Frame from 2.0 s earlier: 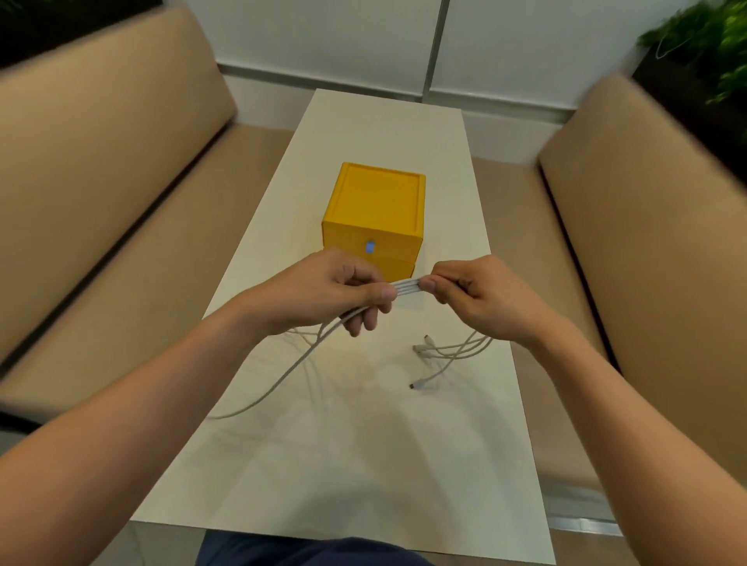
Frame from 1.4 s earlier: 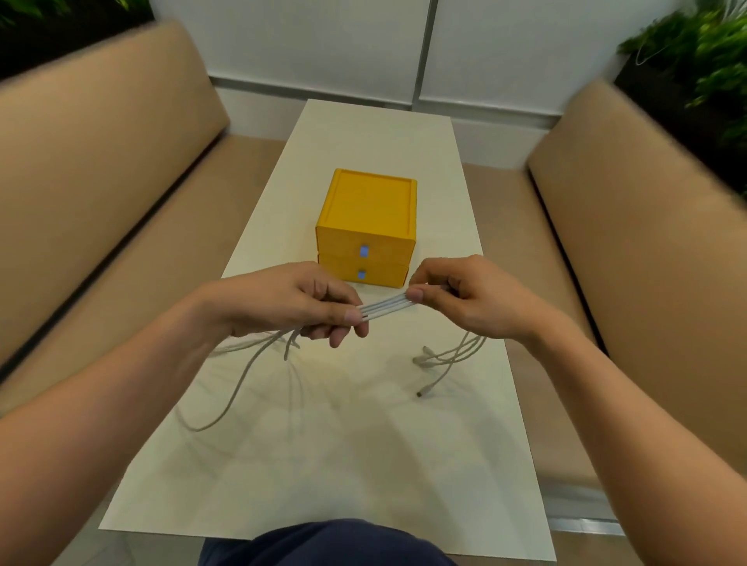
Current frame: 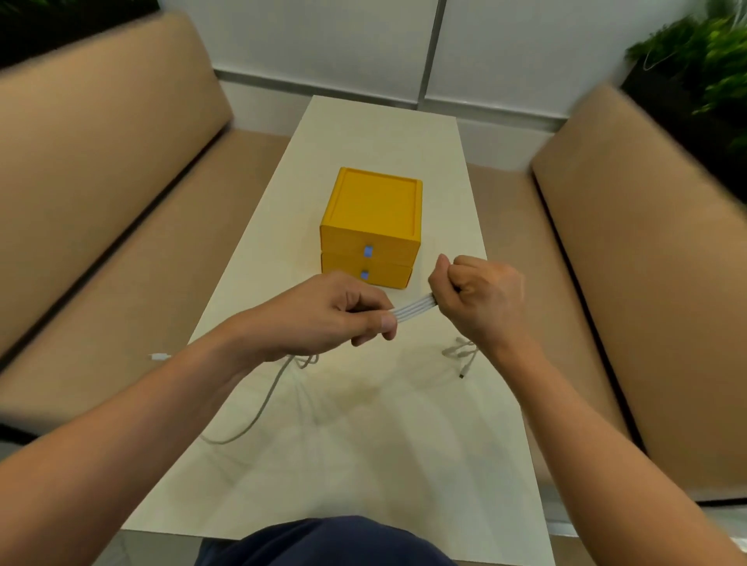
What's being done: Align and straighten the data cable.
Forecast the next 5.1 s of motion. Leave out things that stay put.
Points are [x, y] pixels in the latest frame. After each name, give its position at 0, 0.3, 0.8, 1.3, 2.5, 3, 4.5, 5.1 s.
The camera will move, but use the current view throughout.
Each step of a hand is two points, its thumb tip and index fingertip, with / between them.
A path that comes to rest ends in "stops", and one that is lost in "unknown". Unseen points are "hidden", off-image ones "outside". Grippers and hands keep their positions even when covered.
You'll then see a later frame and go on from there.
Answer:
bundle of white data cables: [413, 309] [420, 305] [404, 303] [403, 287] [407, 297] [386, 319] [399, 294] [373, 301]
left hand: [396, 318]/[393, 341] [389, 312]/[386, 334] [392, 308]/[382, 320] [385, 295]/[386, 321] [384, 314]/[387, 337] [380, 323]/[386, 343] [390, 302]/[372, 335] [370, 304]/[372, 330]
right hand: [447, 251]/[459, 296] [445, 254]/[455, 293] [402, 307]/[411, 318] [426, 275]/[431, 296] [440, 234]/[458, 280] [392, 270]/[403, 330] [416, 236]/[436, 278] [384, 293]/[371, 297]

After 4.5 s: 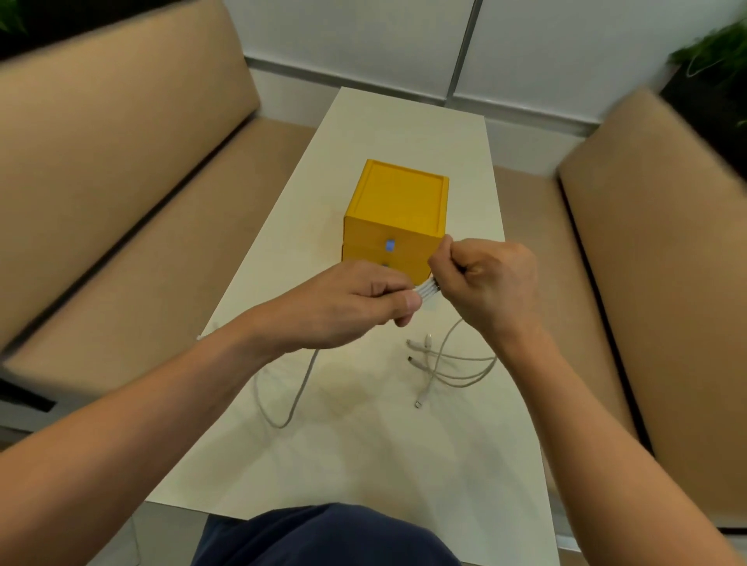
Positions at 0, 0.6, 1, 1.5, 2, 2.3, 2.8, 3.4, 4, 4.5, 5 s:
bundle of white data cables: [426, 289] [399, 294] [412, 302] [407, 311] [413, 312] [416, 310] [404, 300] [418, 291] [416, 280] [418, 290] [417, 302]
left hand: [417, 296]/[397, 328] [396, 297]/[395, 324] [404, 309]/[388, 335] [396, 319]/[385, 353] [395, 311]/[380, 342] [400, 308]/[385, 335] [404, 298]/[396, 316] [404, 297]/[395, 327] [398, 288]/[385, 319] [397, 297]/[393, 327] [414, 310]/[397, 322]
right hand: [447, 232]/[463, 276] [412, 287]/[396, 290] [420, 299]/[423, 313] [427, 246]/[448, 305] [439, 254]/[458, 314] [432, 261]/[451, 310] [416, 290]/[413, 313] [426, 249]/[454, 296] [451, 220]/[476, 274] [430, 244]/[413, 241] [426, 293]/[434, 315]

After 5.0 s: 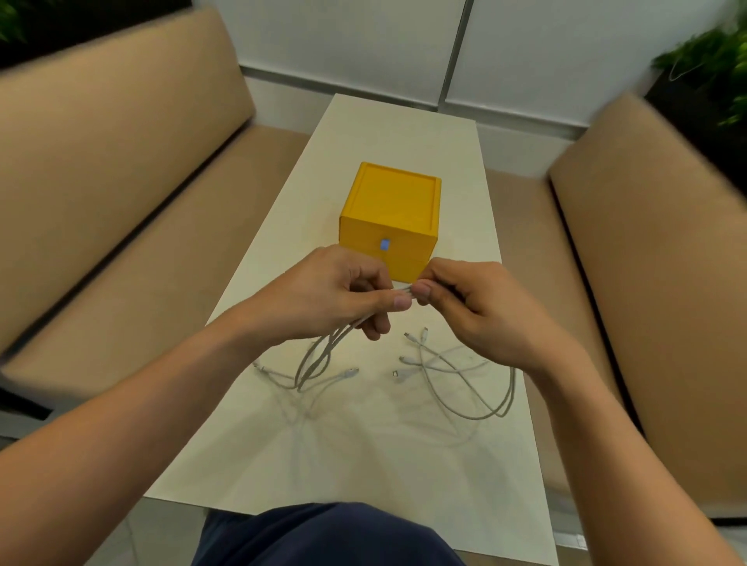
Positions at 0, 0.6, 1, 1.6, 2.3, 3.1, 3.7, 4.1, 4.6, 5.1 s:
bundle of white data cables: [410, 291] [397, 287] [382, 301] [369, 299] [378, 284] [366, 274] [371, 273] [372, 284] [365, 301] [364, 279]
left hand: [407, 299]/[391, 311] [387, 305]/[384, 316] [371, 312]/[357, 338] [364, 302]/[350, 326] [365, 293]/[363, 310] [358, 279]/[353, 300] [355, 284]/[353, 304] [351, 292]/[341, 310] [340, 302]/[338, 320] [349, 283]/[335, 300]
right hand: [418, 283]/[426, 304] [417, 271]/[424, 289] [394, 286]/[410, 308] [383, 288]/[373, 275] [398, 276]/[406, 299] [371, 281]/[359, 276] [389, 271]/[391, 288] [385, 283]/[402, 304] [385, 298]/[394, 321] [381, 278]/[392, 296]

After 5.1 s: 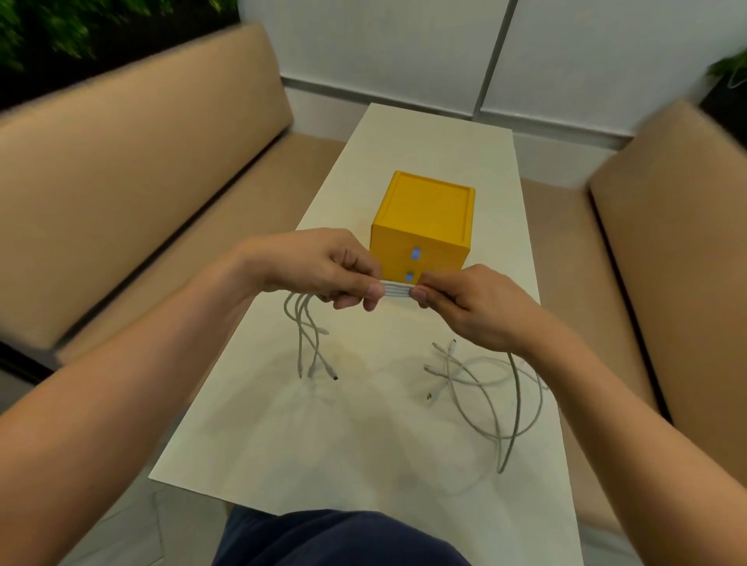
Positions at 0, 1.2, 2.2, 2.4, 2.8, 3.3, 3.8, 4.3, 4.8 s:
bundle of white data cables: [397, 289] [378, 298] [366, 273] [375, 258] [357, 261] [364, 266] [359, 254] [358, 265] [354, 263]
left hand: [382, 293]/[367, 309] [362, 295]/[352, 315] [367, 270]/[355, 284] [359, 268]/[363, 282] [340, 243]/[341, 284] [341, 266]/[331, 287] [341, 255]/[337, 271] [339, 266]/[332, 281] [346, 266]/[332, 282]
right hand: [414, 289]/[423, 307] [395, 300]/[400, 320] [373, 276]/[374, 301] [395, 258]/[394, 282] [381, 256]/[386, 284] [389, 259]/[393, 273] [381, 247]/[391, 265] [377, 266]/[380, 275] [361, 266]/[366, 288]

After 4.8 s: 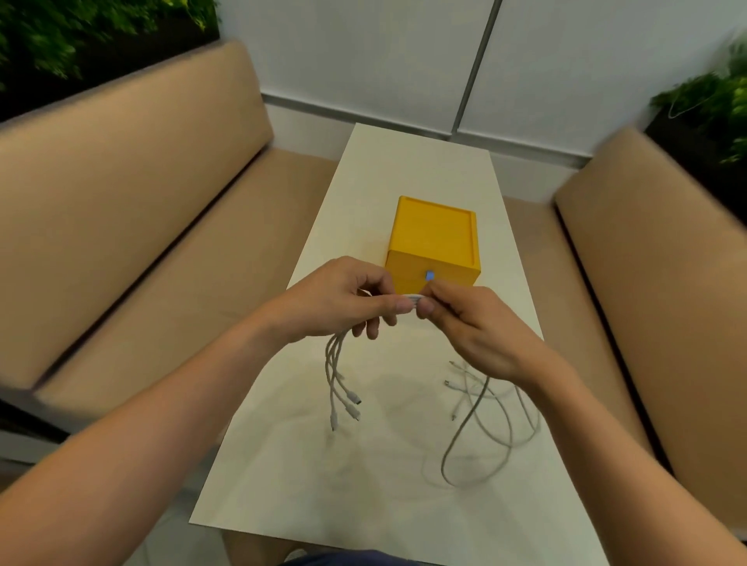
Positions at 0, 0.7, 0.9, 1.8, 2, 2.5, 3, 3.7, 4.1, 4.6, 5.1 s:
bundle of white data cables: [414, 300] [419, 304] [417, 302] [411, 321] [408, 312] [387, 316] [382, 311] [384, 297] [384, 307] [389, 317] [399, 310]
left hand: [408, 304]/[391, 317] [408, 305]/[401, 328] [407, 307]/[409, 324] [404, 315]/[395, 327] [405, 313]/[396, 328] [377, 321]/[364, 342] [368, 311]/[358, 331] [366, 313]/[373, 322] [367, 317]/[362, 327] [369, 323]/[369, 337] [385, 314]/[382, 329]
right hand: [420, 302]/[431, 324] [430, 303]/[442, 325] [428, 297]/[435, 319] [409, 317]/[420, 332] [415, 312]/[422, 330] [399, 310]/[408, 329] [392, 308]/[400, 330] [400, 287]/[397, 307] [399, 301]/[401, 322] [403, 302]/[411, 322] [411, 296]/[395, 279]

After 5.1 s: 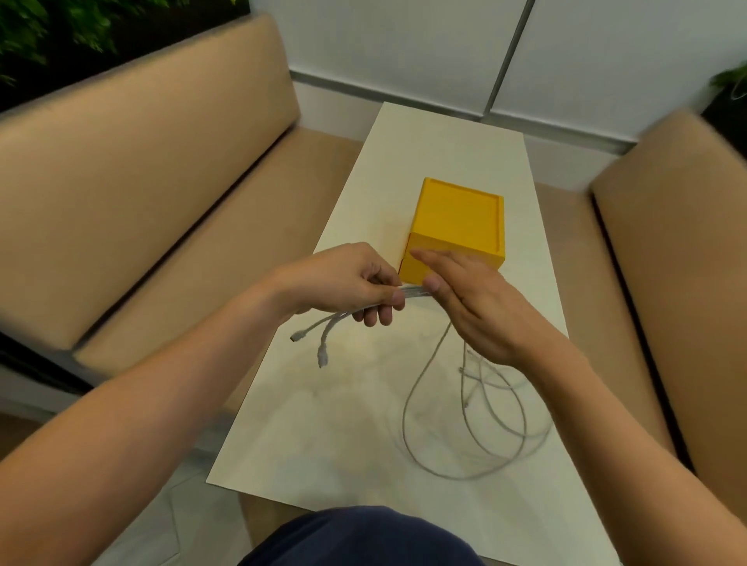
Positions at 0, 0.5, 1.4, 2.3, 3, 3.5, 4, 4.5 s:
bundle of white data cables: [416, 292] [443, 294] [439, 299] [409, 297] [426, 282] [413, 293] [416, 280] [413, 284]
left hand: [401, 294]/[397, 309] [427, 306]/[434, 316] [416, 311]/[419, 328] [399, 303]/[394, 313] [411, 284]/[420, 299] [400, 311]/[392, 318] [396, 285]/[396, 300] [398, 303]/[391, 313]
right hand: [429, 277]/[413, 260] [459, 290]/[464, 308] [461, 286]/[457, 300] [419, 291]/[420, 306] [440, 273]/[442, 287] [429, 284]/[430, 299] [434, 272]/[434, 291] [430, 274]/[430, 292]

